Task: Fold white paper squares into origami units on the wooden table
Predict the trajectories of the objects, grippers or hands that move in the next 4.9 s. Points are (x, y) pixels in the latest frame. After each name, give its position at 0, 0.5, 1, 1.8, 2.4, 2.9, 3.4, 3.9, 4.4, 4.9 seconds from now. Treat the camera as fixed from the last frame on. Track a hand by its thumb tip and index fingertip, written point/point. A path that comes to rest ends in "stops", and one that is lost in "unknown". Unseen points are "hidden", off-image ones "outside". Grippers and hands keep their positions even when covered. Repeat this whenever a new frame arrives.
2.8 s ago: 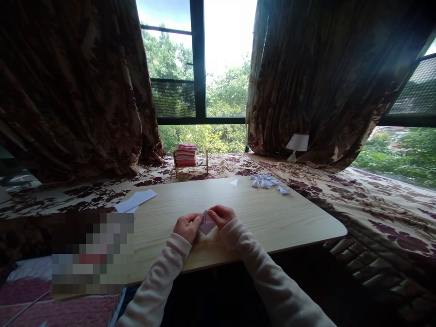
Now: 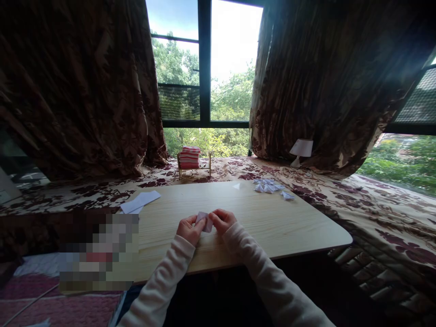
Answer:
right hand: (210, 212)/(210, 220) (215, 213)/(212, 212) (211, 219)/(211, 220) (211, 220)/(209, 223) (212, 220)/(211, 224) (211, 221)/(214, 228) (213, 221)/(214, 227) (211, 221)/(214, 229) (211, 221)/(214, 229) (214, 221)/(210, 223)

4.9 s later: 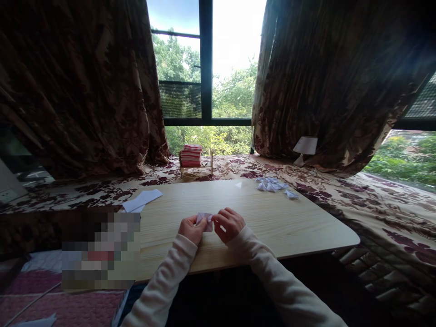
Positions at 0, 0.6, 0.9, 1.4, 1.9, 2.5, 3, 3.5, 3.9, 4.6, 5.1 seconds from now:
right hand: (217, 220)/(213, 222) (216, 217)/(214, 222) (213, 221)/(214, 224) (212, 219)/(214, 222) (214, 217)/(215, 221) (216, 218)/(213, 212) (216, 221)/(211, 217) (215, 219)/(214, 221) (216, 219)/(215, 222) stops

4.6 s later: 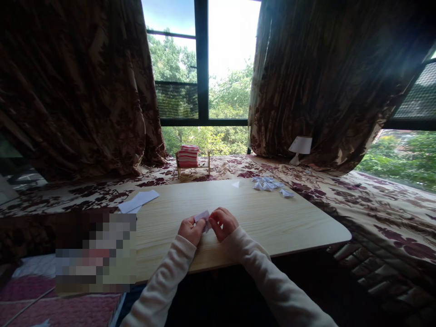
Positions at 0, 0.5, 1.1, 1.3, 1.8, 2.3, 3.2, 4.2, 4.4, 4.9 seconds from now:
left hand: (206, 218)/(208, 223) (209, 222)/(211, 223) (209, 221)/(210, 227) (210, 222)/(210, 231) (209, 219)/(210, 225) (215, 224)/(210, 231) (210, 219)/(211, 221) (209, 217)/(209, 220) (212, 220)/(211, 221) (208, 217)/(207, 216)
right hand: (211, 220)/(211, 222) (213, 220)/(212, 223) (211, 219)/(212, 222) (211, 220)/(212, 223) (213, 214)/(214, 221) (212, 219)/(214, 225) (210, 218)/(213, 224) (212, 214)/(212, 218) (213, 213)/(212, 217) (214, 217)/(213, 213)

